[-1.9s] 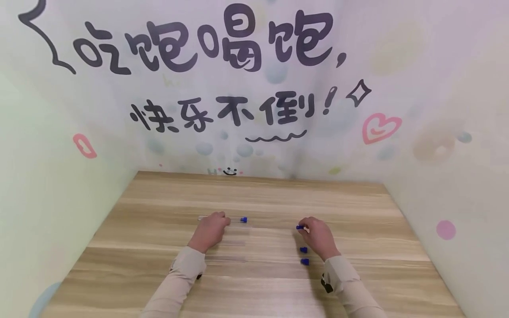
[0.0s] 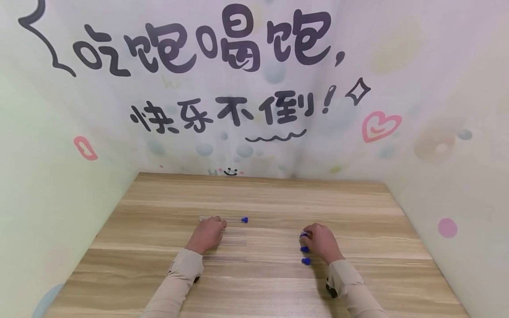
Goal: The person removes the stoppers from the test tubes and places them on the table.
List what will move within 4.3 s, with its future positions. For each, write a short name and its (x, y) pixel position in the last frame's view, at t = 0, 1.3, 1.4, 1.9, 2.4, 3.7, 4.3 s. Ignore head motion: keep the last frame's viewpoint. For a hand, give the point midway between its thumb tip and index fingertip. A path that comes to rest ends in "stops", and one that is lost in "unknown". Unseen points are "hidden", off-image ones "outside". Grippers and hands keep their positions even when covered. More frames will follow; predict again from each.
left hand: (220, 230) (228, 220) (228, 220) (227, 217) (228, 218) (224, 220) (231, 219)
right hand: (302, 235) (289, 220) (287, 219) (278, 218) (274, 220) (262, 223) (259, 220)

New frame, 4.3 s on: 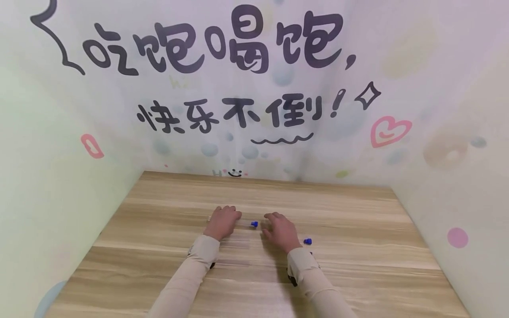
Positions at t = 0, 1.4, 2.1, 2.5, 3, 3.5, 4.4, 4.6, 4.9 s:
blue stopper: (254, 224) (270, 222) (274, 226) (278, 229) (278, 230) (278, 231) (278, 226) stops
clear test tube: (231, 221) (246, 221) (250, 223) (254, 225) (254, 226) (254, 227) (254, 224) stops
left hand: (234, 222) (249, 218) (252, 221) (254, 225) (255, 227) (253, 225) stops
right hand: (263, 223) (270, 223) (273, 228) (276, 231) (276, 232) (277, 231) (277, 229) stops

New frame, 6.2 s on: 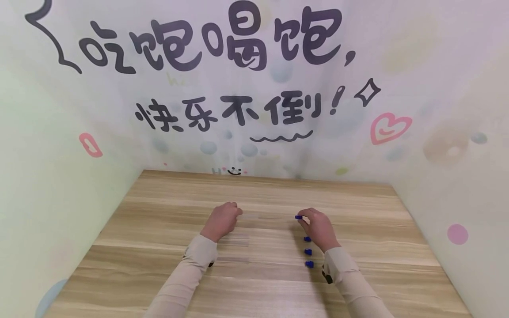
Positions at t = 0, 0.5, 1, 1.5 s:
blue stopper: (299, 217) (305, 221) (305, 224) (306, 226)
right hand: (297, 218) (303, 223) (304, 226) (304, 227)

